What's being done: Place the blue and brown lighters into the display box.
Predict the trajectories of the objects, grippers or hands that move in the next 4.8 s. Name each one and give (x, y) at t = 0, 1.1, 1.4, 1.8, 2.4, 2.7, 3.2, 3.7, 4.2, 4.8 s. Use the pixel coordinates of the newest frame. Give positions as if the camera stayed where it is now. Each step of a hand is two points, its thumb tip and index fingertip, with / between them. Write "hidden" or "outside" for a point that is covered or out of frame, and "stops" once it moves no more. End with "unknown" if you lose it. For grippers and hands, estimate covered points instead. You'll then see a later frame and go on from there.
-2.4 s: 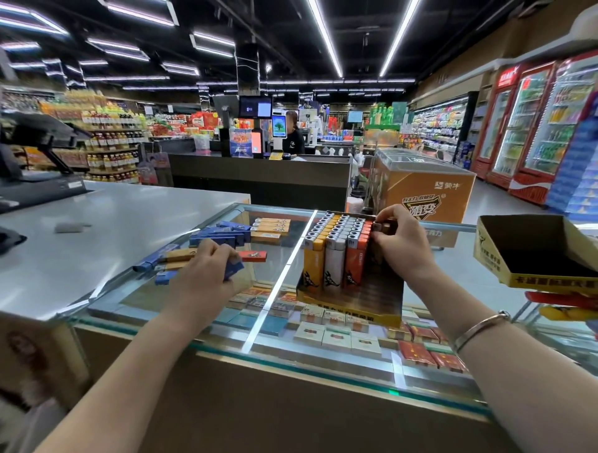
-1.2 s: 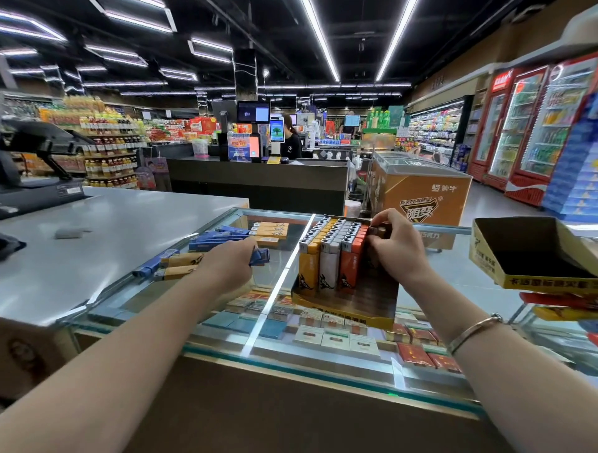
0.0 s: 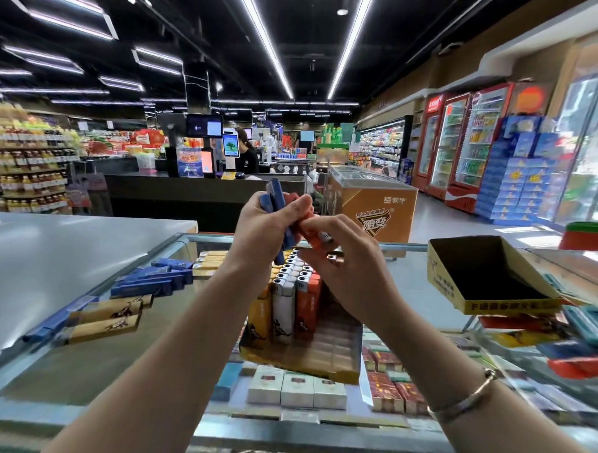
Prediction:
red lighter: (306, 224) (302, 312) stops
blue lighter: (279, 205) (265, 237) (260, 227) (251, 208) (292, 219) (344, 208) (350, 277) (351, 281) (350, 282) (339, 283)
blue lighter: (269, 213) (256, 240) (251, 233) (237, 220) (269, 251) (258, 249) (283, 246) (290, 240) (292, 236) (313, 237)
left hand: (308, 196)/(297, 198) (280, 251)/(274, 242) (279, 234)/(273, 235) (271, 213)/(272, 203) (288, 216)/(289, 212) (256, 193)/(263, 220) (287, 226)/(280, 229) (285, 231)/(273, 216) (289, 232)/(276, 219) (319, 245)/(324, 223)
right hand: (299, 253)/(300, 224) (294, 291)/(280, 283) (295, 293)/(281, 286) (291, 268)/(293, 271) (306, 246)/(309, 228) (368, 207)/(366, 193) (347, 254)/(342, 243) (349, 257)/(343, 251) (353, 259)/(353, 262) (304, 243)/(303, 220)

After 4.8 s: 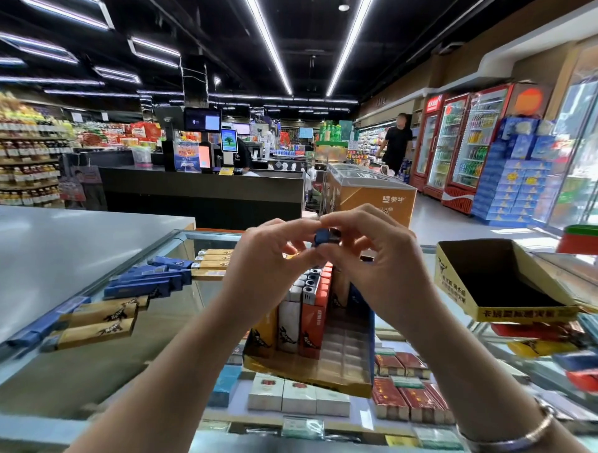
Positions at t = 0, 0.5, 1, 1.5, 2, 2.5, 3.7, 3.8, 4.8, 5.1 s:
blue lighter: (326, 238) (374, 236) (354, 281) (361, 286) (362, 285) (348, 293) stops
brown lighter: (92, 333) (92, 333) (92, 333) (92, 333) (92, 333) (92, 333) (143, 329) (147, 328) (261, 221) (305, 223)
brown lighter: (97, 318) (97, 318) (97, 318) (97, 318) (97, 318) (97, 318) (137, 324) (141, 322) (235, 224) (278, 223)
brown lighter: (114, 306) (114, 306) (114, 306) (114, 306) (114, 306) (114, 306) hidden hidden (223, 208) (261, 207)
left hand: (334, 248)/(339, 224) (331, 262)/(328, 248) (328, 266)/(329, 261) (325, 266)/(326, 267) (320, 262)/(325, 264) (251, 234)/(262, 226) (137, 334)/(157, 297) (132, 339)/(160, 297) (274, 202)/(268, 196) (307, 206)/(303, 206)
right hand: (317, 245)/(316, 220) (372, 209)/(381, 209) (339, 272)/(341, 260) (355, 263)/(351, 254) (351, 272)/(355, 255) (339, 268)/(341, 254) (337, 269)/(339, 253) (337, 270)/(338, 253) (338, 256)/(339, 243) (303, 271)/(303, 226)

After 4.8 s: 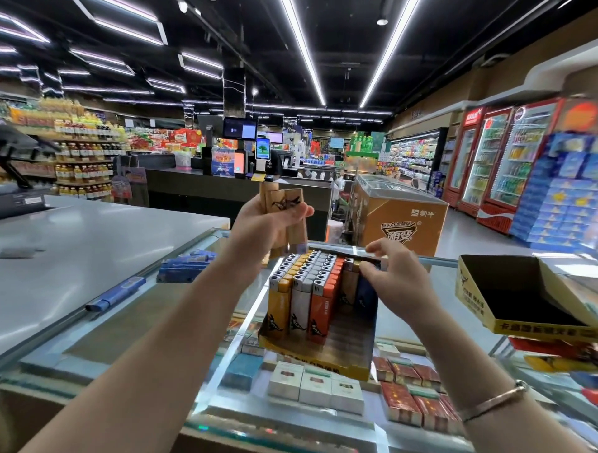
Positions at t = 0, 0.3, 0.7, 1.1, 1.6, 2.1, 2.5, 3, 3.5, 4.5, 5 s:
brown lighter: (296, 219) (332, 224) (339, 216) (370, 244) (348, 282) (349, 286) (348, 285) (348, 285) hidden hidden hidden
brown lighter: (278, 219) (310, 221) (306, 228) (275, 223) (304, 235) (313, 241) (314, 240) (347, 229) (352, 274) (347, 288) (346, 290)
brown lighter: (267, 207) (296, 208) (294, 212) (261, 207) (285, 223) (279, 223) (281, 220) (292, 226) (293, 235) (312, 230) (346, 240)
left hand: (306, 206)/(301, 201) (334, 211)/(331, 211) (329, 213)/(329, 213) (274, 189)/(279, 195) (305, 212)/(306, 214) (311, 216)/(300, 222) (309, 221)/(307, 212) (314, 212)/(315, 223) (293, 207)/(310, 221) (309, 215)/(304, 222) (338, 245)/(326, 238)
right hand: (360, 259)/(361, 247) (327, 268)/(330, 228) (348, 241)/(345, 228) (382, 230)/(382, 215) (348, 266)/(342, 251) (351, 270)/(342, 265) (348, 252)/(348, 248) (368, 235)/(368, 221) (353, 253)/(346, 237) (344, 269)/(342, 268) (357, 240)/(358, 230)

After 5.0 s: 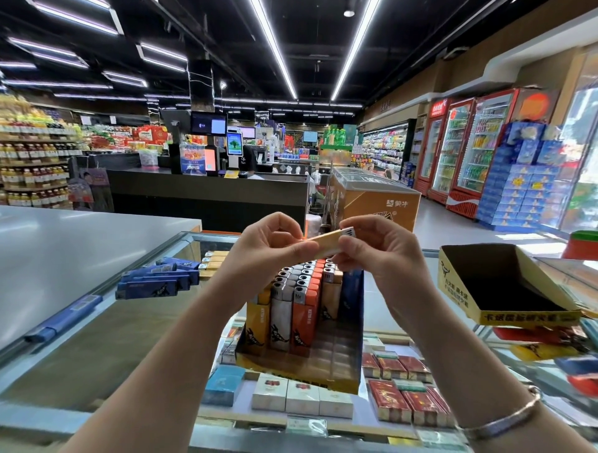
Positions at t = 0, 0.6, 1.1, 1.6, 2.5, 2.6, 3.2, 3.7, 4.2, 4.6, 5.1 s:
brown lighter: (327, 242) (334, 286) (329, 299) (328, 301) (307, 303) stops
blue lighter: hidden hidden hidden (146, 289) (167, 284) (161, 287) (202, 297) (198, 242) (285, 228) (310, 239) (342, 250)
blue lighter: hidden hidden hidden (158, 281) (176, 279) (172, 281) (204, 293) (199, 207) (252, 173) (252, 177) (257, 227)
blue lighter: hidden hidden hidden (170, 275) (183, 274) (182, 277) (204, 290) (183, 219) (243, 182) (241, 187) (243, 234)
left hand: (318, 247)/(304, 239) (323, 306)/(334, 268) (323, 306)/(329, 270) (323, 301)/(325, 270) (165, 284)/(171, 254) (158, 290)/(168, 261) (218, 293)/(198, 296) (215, 225)/(213, 232) (287, 188)/(284, 196) (273, 185)/(273, 191) (281, 239)/(284, 246)
right hand: (339, 240)/(339, 228) (331, 260)/(334, 248) (326, 275)/(319, 266) (316, 279)/(327, 261) (291, 280)/(309, 261) (290, 280)/(309, 263) (291, 282)/(308, 264) (290, 279)/(304, 264) (291, 265)/(306, 246) (338, 237)/(334, 228) (355, 230)/(349, 212)

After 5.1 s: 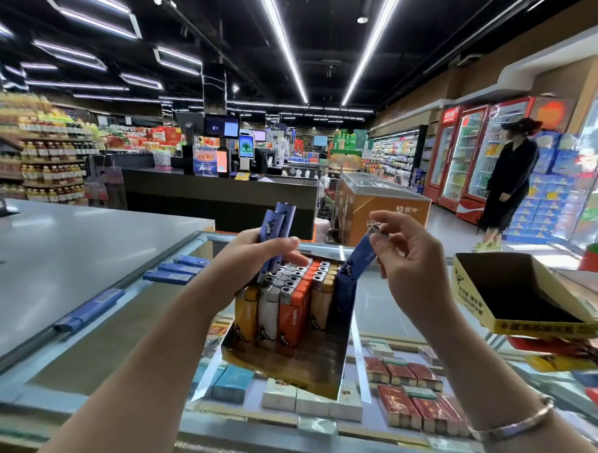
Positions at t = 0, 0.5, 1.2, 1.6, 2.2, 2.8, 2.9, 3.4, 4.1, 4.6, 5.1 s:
blue lighter: (362, 254) (349, 273) (347, 299) (346, 306) (346, 306) (346, 306) (346, 306) hidden hidden hidden hidden
blue lighter: (282, 229) (278, 230) (285, 230) (286, 228) (308, 241) (367, 255) (358, 270) (346, 304) (347, 305) (347, 305) hidden
blue lighter: (269, 235) (266, 238) (273, 238) (271, 224) (276, 230) (271, 220) (277, 225) (286, 235) (308, 248) (373, 249) (349, 289)
left hand: (299, 241)/(301, 249) (297, 239)/(299, 249) (304, 240)/(308, 251) (308, 238)/(301, 235) (312, 239)/(310, 236) (282, 215)/(292, 223) (286, 218)/(299, 222) (298, 227)/(302, 229) (309, 249)/(292, 240) (314, 251)/(321, 250) (316, 288)/(324, 276)
right hand: (372, 235)/(366, 217) (359, 248)/(347, 232) (340, 273)/(331, 269) (335, 257)/(325, 245) (319, 264)/(321, 255) (380, 227)/(368, 208) (363, 241)/(350, 226) (344, 284)/(340, 282) (331, 261)/(336, 246) (393, 223)/(388, 220) (343, 260)/(344, 257)

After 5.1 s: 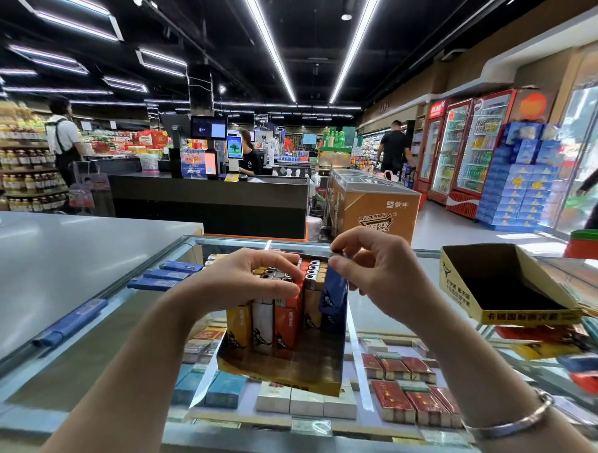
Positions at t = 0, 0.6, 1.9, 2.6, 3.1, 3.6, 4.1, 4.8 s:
blue lighter: (334, 288) (331, 311) (324, 313) stops
brown lighter: hidden hidden (237, 268) (221, 246) (304, 241) (326, 277) (312, 310) (312, 309)
brown lighter: hidden hidden hidden (197, 210) (254, 210) (255, 214) (278, 221) (282, 224)
left hand: (302, 288)/(311, 275) (299, 286)/(308, 281) (245, 284)/(240, 282) (216, 215)/(225, 209) (278, 222)/(288, 219) (263, 208)/(268, 208) (271, 234)/(285, 219) (277, 236)/(288, 223)
right hand: (329, 259)/(329, 256) (321, 286)/(327, 279) (315, 287)/(320, 266) (308, 286)/(316, 262) (316, 251)/(320, 237) (324, 256)/(319, 235) (303, 289)/(297, 277) (311, 287)/(320, 289)

